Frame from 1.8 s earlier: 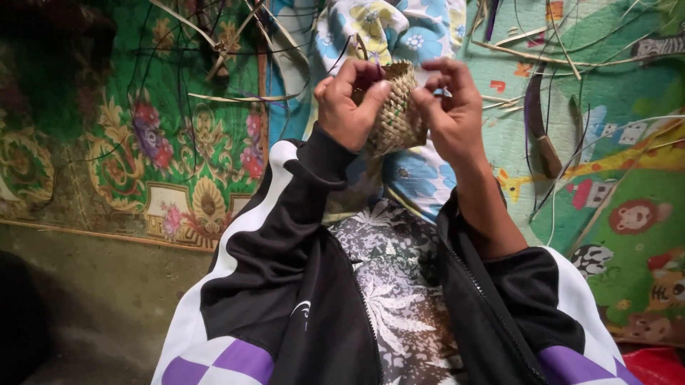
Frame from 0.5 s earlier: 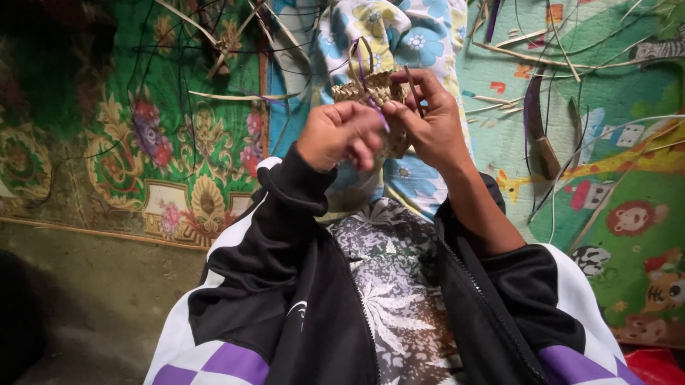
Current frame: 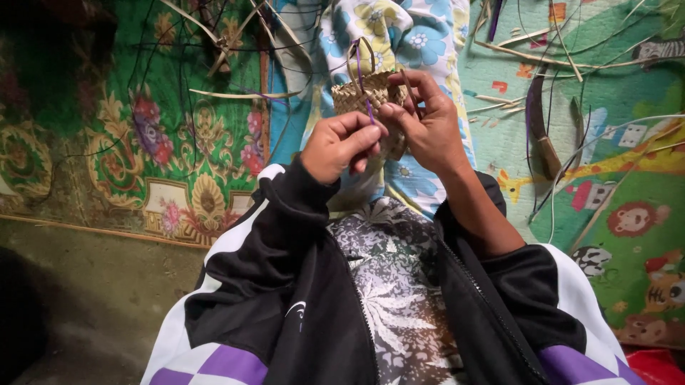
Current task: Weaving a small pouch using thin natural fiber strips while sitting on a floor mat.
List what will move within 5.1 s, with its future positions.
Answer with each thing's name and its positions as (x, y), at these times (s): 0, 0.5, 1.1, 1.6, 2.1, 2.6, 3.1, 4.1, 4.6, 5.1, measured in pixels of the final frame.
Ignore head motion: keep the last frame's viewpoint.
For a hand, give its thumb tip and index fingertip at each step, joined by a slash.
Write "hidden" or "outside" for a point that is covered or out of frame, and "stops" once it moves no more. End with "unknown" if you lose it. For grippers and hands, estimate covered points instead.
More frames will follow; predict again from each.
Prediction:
small woven fiber pouch: (375, 109) (378, 115) (382, 115) (385, 115) (386, 114) (386, 115) (385, 115) (382, 117) (386, 112) (392, 111)
thin wooden weaving stick: (411, 94) (415, 91) (421, 85) (421, 85) (421, 85) (419, 85) (419, 86) (417, 87) (416, 101) (414, 117)
purple fiber strip: (365, 94) (364, 79) (366, 68) (368, 70) (368, 69) (368, 71) (369, 72) (366, 76) (376, 89) (390, 91)
left hand: (373, 132)/(381, 134) (370, 109)/(362, 106) (372, 94)/(367, 91) (373, 91)/(366, 95) (372, 90)/(365, 94) (372, 92)/(365, 94) (376, 94)/(368, 97) (369, 101)/(362, 100) (366, 104)/(373, 88) (391, 107)/(388, 96)
right hand: (385, 108)/(390, 79) (388, 104)/(393, 78) (391, 100)/(397, 72) (392, 100)/(398, 72) (390, 101)/(397, 74) (390, 101)/(396, 74) (390, 101)/(396, 74) (388, 103)/(394, 77) (389, 121)/(405, 117) (399, 110)/(408, 106)

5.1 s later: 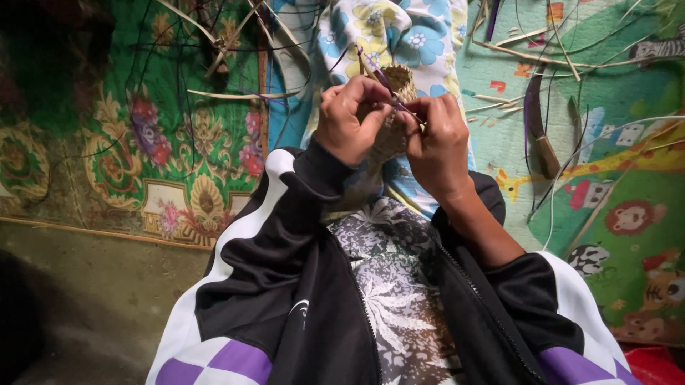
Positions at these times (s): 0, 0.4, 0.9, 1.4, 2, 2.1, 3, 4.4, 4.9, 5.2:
thin wooden weaving stick: (414, 118) (416, 118) hidden hidden (414, 118) (408, 122) (443, 93) (400, 118) (418, 122) (426, 111)
left hand: (391, 108)/(388, 98) (399, 116)/(398, 107) (397, 114)/(396, 105) (395, 109)/(393, 98) (387, 98)/(385, 87) (386, 99)/(386, 86) (386, 105)/(386, 91) (393, 96)/(372, 97) (386, 110)/(380, 93) (381, 104)/(376, 84)
right hand: (399, 111)/(408, 107) (406, 117)/(414, 116) (411, 116)/(417, 114) (417, 118)/(418, 116) (413, 104)/(411, 95) (414, 103)/(412, 96) (423, 103)/(428, 103) (398, 115)/(403, 98) (408, 111)/(415, 105) (417, 109)/(414, 112)

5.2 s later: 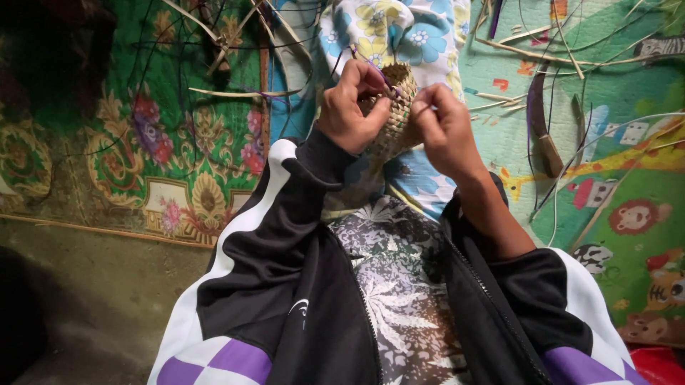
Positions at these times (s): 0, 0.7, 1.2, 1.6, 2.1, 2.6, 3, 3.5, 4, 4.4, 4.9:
small woven fiber pouch: (393, 111) (394, 115) (395, 116) (394, 118) (395, 114) (386, 138) stops
thin wooden weaving stick: (427, 108) (433, 86) (433, 87) (435, 85) (433, 80) hidden hidden hidden hidden hidden hidden
right hand: (418, 106)/(415, 109) (405, 108)/(415, 105) (404, 111)/(414, 106) (402, 112)/(412, 106) (429, 92)/(421, 86) (407, 117)/(402, 113) stops

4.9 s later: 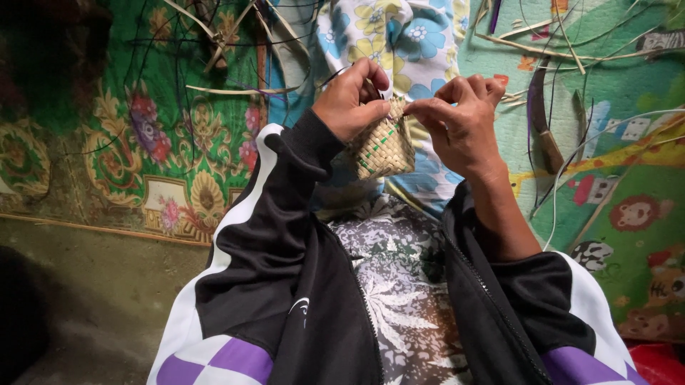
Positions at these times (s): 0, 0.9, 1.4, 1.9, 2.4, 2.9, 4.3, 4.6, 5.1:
small woven fiber pouch: (384, 136) (388, 134) (383, 137) (385, 143) (385, 143) (386, 144) (384, 146) (385, 147) (380, 156)
thin wooden weaving stick: hidden hidden (396, 142) (429, 101) (429, 97) (429, 98) hidden hidden hidden
purple fiber strip: hidden hidden (385, 110) (387, 113) (387, 113) (387, 114) hidden (399, 111) (390, 134)
left hand: (384, 107)/(382, 89) (383, 98)/(387, 87) (380, 95)/(389, 90) (380, 102)/(389, 91) (380, 102)/(388, 90) (378, 102)/(388, 90) (380, 85)/(386, 58) (360, 89)/(362, 59) (395, 109)/(388, 104)
right hand: (410, 112)/(406, 109) (401, 117)/(408, 97) (395, 121)/(393, 118) (400, 136)/(407, 110) (401, 132)/(408, 113) (399, 129)/(408, 112) (402, 136)/(412, 101) (404, 138)/(409, 113) (387, 160)/(406, 142)

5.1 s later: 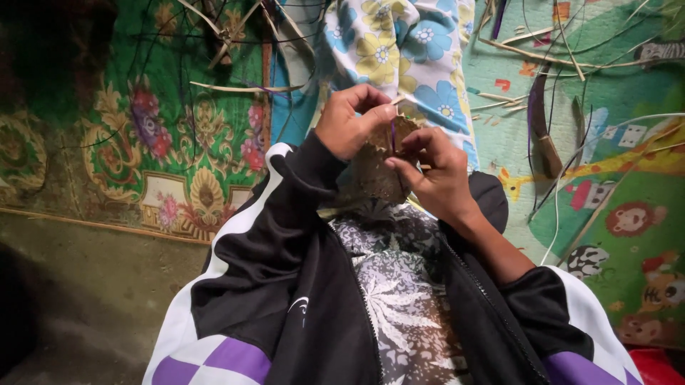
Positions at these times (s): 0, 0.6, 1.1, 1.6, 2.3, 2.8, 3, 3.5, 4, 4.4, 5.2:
small woven fiber pouch: (382, 157) (387, 145) (384, 142) (396, 149) (393, 150) (396, 151) (393, 150) (380, 150) (386, 165) stops
purple fiber strip: (393, 136) (393, 128) (389, 60) (354, 78) (347, 78) (409, 156) (409, 163) (408, 183) (404, 170) (401, 161) (390, 155)
left hand: (398, 111)/(391, 106) (335, 82)/(342, 83) (256, 71)/(235, 68) (400, 130)/(395, 125) (399, 134)/(395, 130) (399, 138)/(390, 141) (384, 140)/(379, 145) (438, 238)/(426, 230) (400, 145)/(388, 136) (392, 137)/(392, 135) (377, 134)/(378, 131)
right hand: (389, 162)/(409, 144) (404, 151)/(411, 141) (422, 143)/(421, 122) (409, 135)/(406, 116) (405, 138)/(407, 127) (408, 136)/(416, 129) (409, 132)/(421, 117) (396, 136)/(404, 130) (412, 134)/(413, 131) (412, 133)/(413, 135) (518, 54)/(500, 73)

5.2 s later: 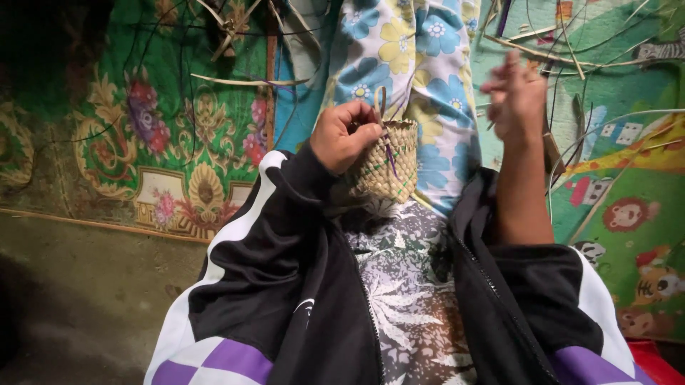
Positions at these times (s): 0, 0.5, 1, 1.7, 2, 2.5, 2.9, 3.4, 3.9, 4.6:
small woven fiber pouch: (386, 163) (391, 163) (394, 160) (389, 158) (390, 160) (377, 155) (385, 168) (380, 170) (377, 170) (369, 170)
thin wooden weaving stick: (487, 105) (448, 89) hidden hidden hidden hidden hidden hidden (400, 178) (380, 191)
purple fiber strip: (390, 153) (401, 159) (409, 153) (405, 156) (405, 162) (423, 163) (437, 163) (356, 177) (340, 167) (378, 173)
left hand: (376, 132)/(377, 128) (395, 136)/(388, 137) (403, 139)/(403, 137) (379, 121)/(366, 123) (392, 154)/(374, 149) (418, 206)/(409, 198) (393, 138)/(370, 133) (385, 120)/(372, 138) (387, 120)/(373, 138) (385, 122)/(374, 144)
right hand: (517, 51)/(498, 70) (412, 111)/(412, 110) (395, 109)/(395, 108) (398, 136)/(397, 125) (393, 137)/(397, 126) (379, 154)/(389, 132) (393, 142)/(393, 136) (376, 160)/(396, 122) (380, 147)/(389, 143) (381, 150)/(381, 145)

